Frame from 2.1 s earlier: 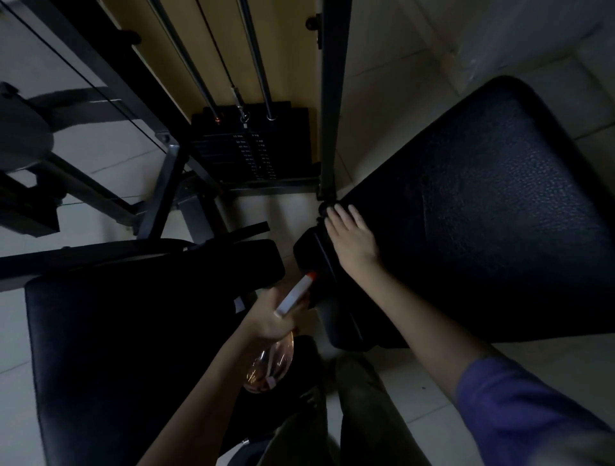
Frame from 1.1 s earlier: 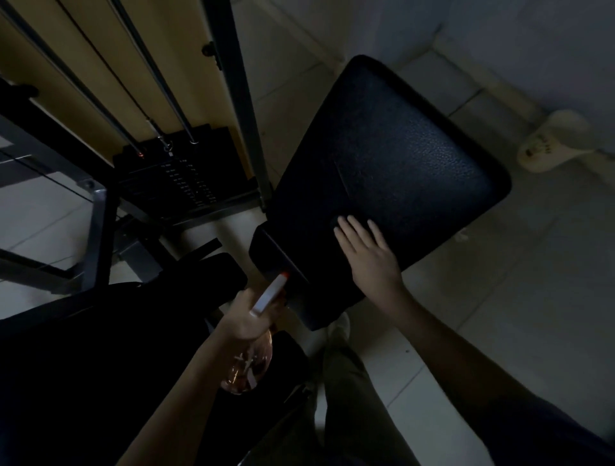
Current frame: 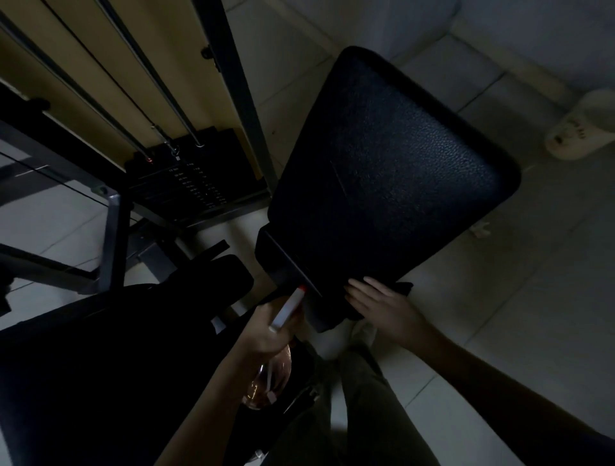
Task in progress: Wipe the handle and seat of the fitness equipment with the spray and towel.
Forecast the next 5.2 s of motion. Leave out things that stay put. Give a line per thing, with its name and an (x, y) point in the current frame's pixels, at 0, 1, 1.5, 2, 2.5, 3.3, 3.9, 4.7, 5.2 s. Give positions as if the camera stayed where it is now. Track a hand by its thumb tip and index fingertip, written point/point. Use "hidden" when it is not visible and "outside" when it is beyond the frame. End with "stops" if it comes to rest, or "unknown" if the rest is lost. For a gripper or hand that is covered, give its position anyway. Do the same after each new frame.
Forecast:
pink spray bottle with white head: (274, 357) (308, 382) (382, 381) (436, 379) (527, 316) (509, 343) (490, 354) (485, 370) (472, 367)
black towel: (377, 293) (396, 281) (470, 202) (495, 168) (508, 163) (491, 166) (502, 184) (424, 241) (414, 258)
left hand: (304, 309)/(303, 311) (324, 323)/(331, 323) (391, 317)/(393, 315) (460, 332)/(447, 321) (530, 264)/(497, 260) (476, 297)/(474, 309) (454, 315)/(449, 319) (445, 331)/(445, 335) (432, 332)/(434, 337)
right hand: (371, 309)/(360, 297) (389, 299)/(374, 291) (486, 206)/(455, 179) (502, 153)/(484, 134) (495, 153)/(484, 120) (489, 150)/(470, 124) (510, 190)/(499, 147) (433, 262)/(402, 273) (430, 268)/(405, 296)

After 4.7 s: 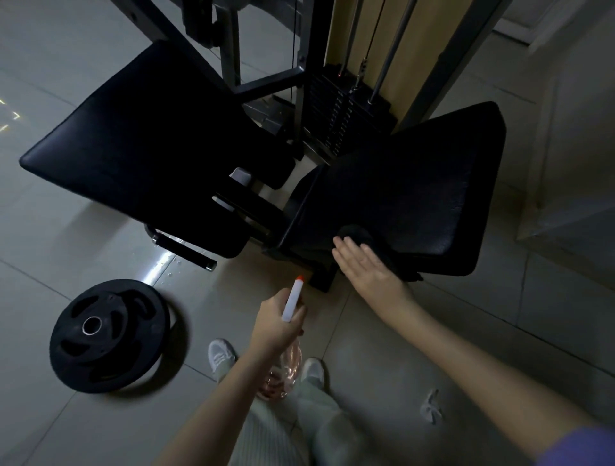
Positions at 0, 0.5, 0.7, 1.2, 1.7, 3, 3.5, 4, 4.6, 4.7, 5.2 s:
pink spray bottle with white head: (284, 350) (283, 346) (276, 342) (264, 326) (260, 318) (237, 318) (238, 318) (229, 328) (229, 330) stops
black towel: (370, 250) (353, 249) (334, 249) (321, 247) (309, 244) (278, 255) (275, 256) (272, 257) (274, 250) (273, 251) (282, 254)
left hand: (303, 304)/(300, 307) (298, 302)/(295, 307) (292, 299)/(288, 305) (279, 291)/(278, 295) (274, 287)/(272, 292) (245, 286)/(244, 294) (244, 288)/(243, 292) (238, 297)/(238, 301) (238, 297)/(238, 303) (239, 303)/(238, 308) (240, 299)/(239, 302)
right hand: (357, 267)/(335, 244) (351, 271)/(318, 254) (330, 269)/(306, 253) unknown

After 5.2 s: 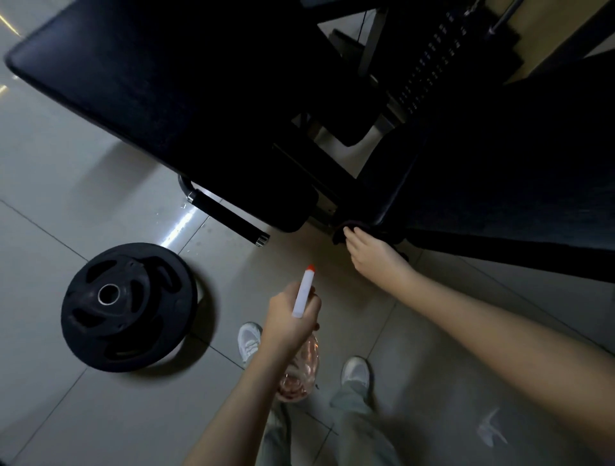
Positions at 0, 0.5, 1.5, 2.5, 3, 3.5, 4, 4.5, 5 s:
pink spray bottle with white head: (300, 346) (351, 401) hidden outside outside outside outside outside outside
black towel: (365, 233) (462, 243) outside outside outside outside outside outside outside
left hand: (315, 296)/(315, 300) (364, 314)/(375, 317) unknown
right hand: (366, 261)/(345, 243) (469, 261)/(439, 221) outside outside outside outside outside outside outside

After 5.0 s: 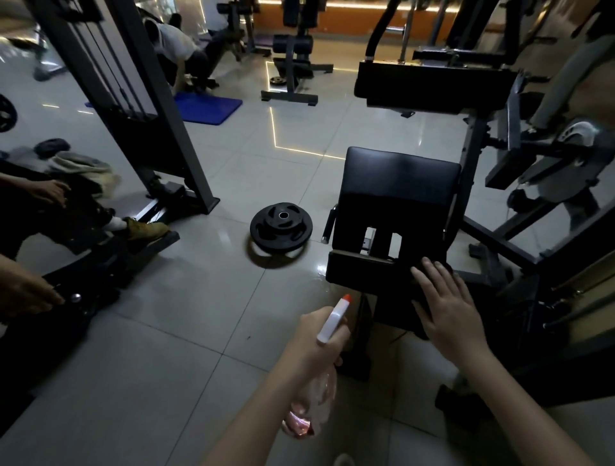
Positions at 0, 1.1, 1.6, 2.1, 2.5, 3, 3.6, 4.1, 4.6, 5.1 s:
pink spray bottle with white head: (316, 379) (280, 366) (273, 358) (266, 347) (267, 342) (266, 349) (268, 343) (285, 350) (383, 395) (429, 390)
black towel: (423, 293) (326, 275) (331, 261) (338, 262) (349, 267) (386, 278) (404, 277) (420, 280) (457, 298) (488, 295)
left hand: (344, 326)/(340, 333) (304, 314)/(303, 320) (298, 309)/(297, 313) (290, 301)/(289, 304) (288, 298)/(287, 302) (292, 303)/(291, 308) (301, 301)/(299, 305) (319, 309)/(317, 313) (401, 342)/(400, 345) (456, 342)/(445, 346)
right hand: (413, 298)/(414, 271) (327, 283)/(323, 264) (326, 265)/(333, 253) (341, 276)/(341, 258) (323, 283)/(322, 276) (375, 272)/(389, 255) (392, 274)/(415, 260) (408, 278)/(428, 258) (461, 288)/(459, 267) (492, 276)/(481, 265)

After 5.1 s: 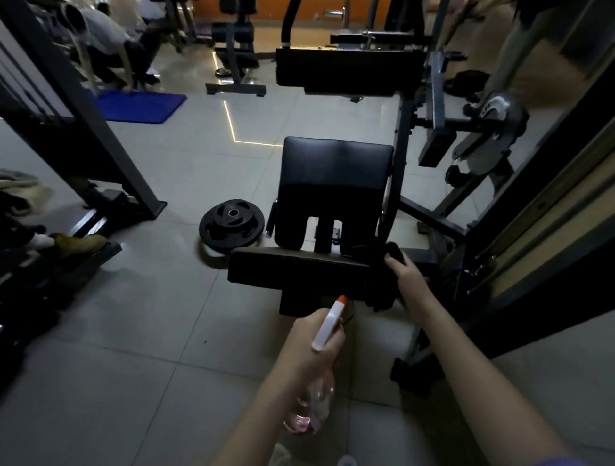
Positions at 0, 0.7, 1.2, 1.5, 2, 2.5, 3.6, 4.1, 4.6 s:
pink spray bottle with white head: (315, 379) (381, 371) (412, 373) (414, 361) (407, 347) (403, 345) (376, 392) (364, 398) (370, 398)
black towel: (382, 275) (380, 279) (407, 277) (419, 285) (422, 279) (410, 280) (376, 281) (372, 283) (366, 281)
left hand: (340, 327)/(334, 332) (391, 336)/(387, 332) (409, 332)/(398, 323) (413, 318)/(400, 323) (409, 303)/(402, 309) (398, 307)/(394, 312) (374, 348)/(356, 337) (364, 356)/(342, 340) (366, 357)/(347, 340)
right hand: (383, 257)/(376, 247) (381, 261)/(380, 259) (403, 251)/(393, 259) (420, 261)/(409, 269) (424, 254)/(413, 262) (413, 258)/(404, 264) (378, 269)/(375, 271) (376, 266)/(370, 270) (370, 264)/(363, 271)

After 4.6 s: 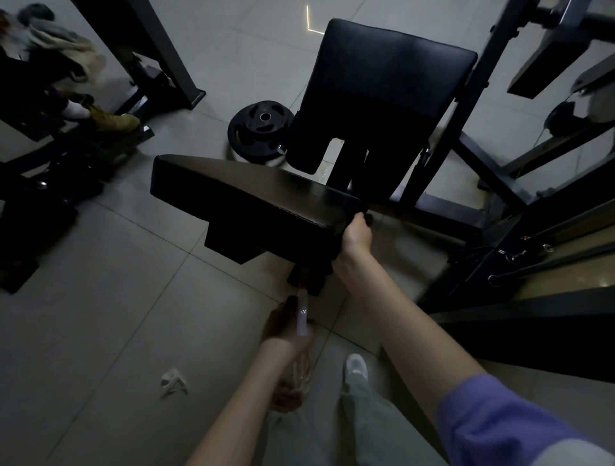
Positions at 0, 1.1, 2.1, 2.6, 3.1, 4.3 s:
pink spray bottle with white head: (295, 357) (326, 313) (344, 290) (360, 269) (355, 262) (351, 277)
black towel: (346, 233) (357, 223) (397, 239) (394, 230) (388, 228) (361, 223)
left hand: (308, 316)/(298, 291) (339, 289)/(335, 272) (362, 269)/(363, 245) (369, 246)/(362, 247) (366, 241)/(361, 240) (363, 259)/(362, 248)
right hand: (354, 214)/(350, 219) (366, 204)/(358, 213) (405, 223)/(403, 222) (406, 216)/(401, 218) (400, 215)/(394, 217) (371, 209)/(373, 219)

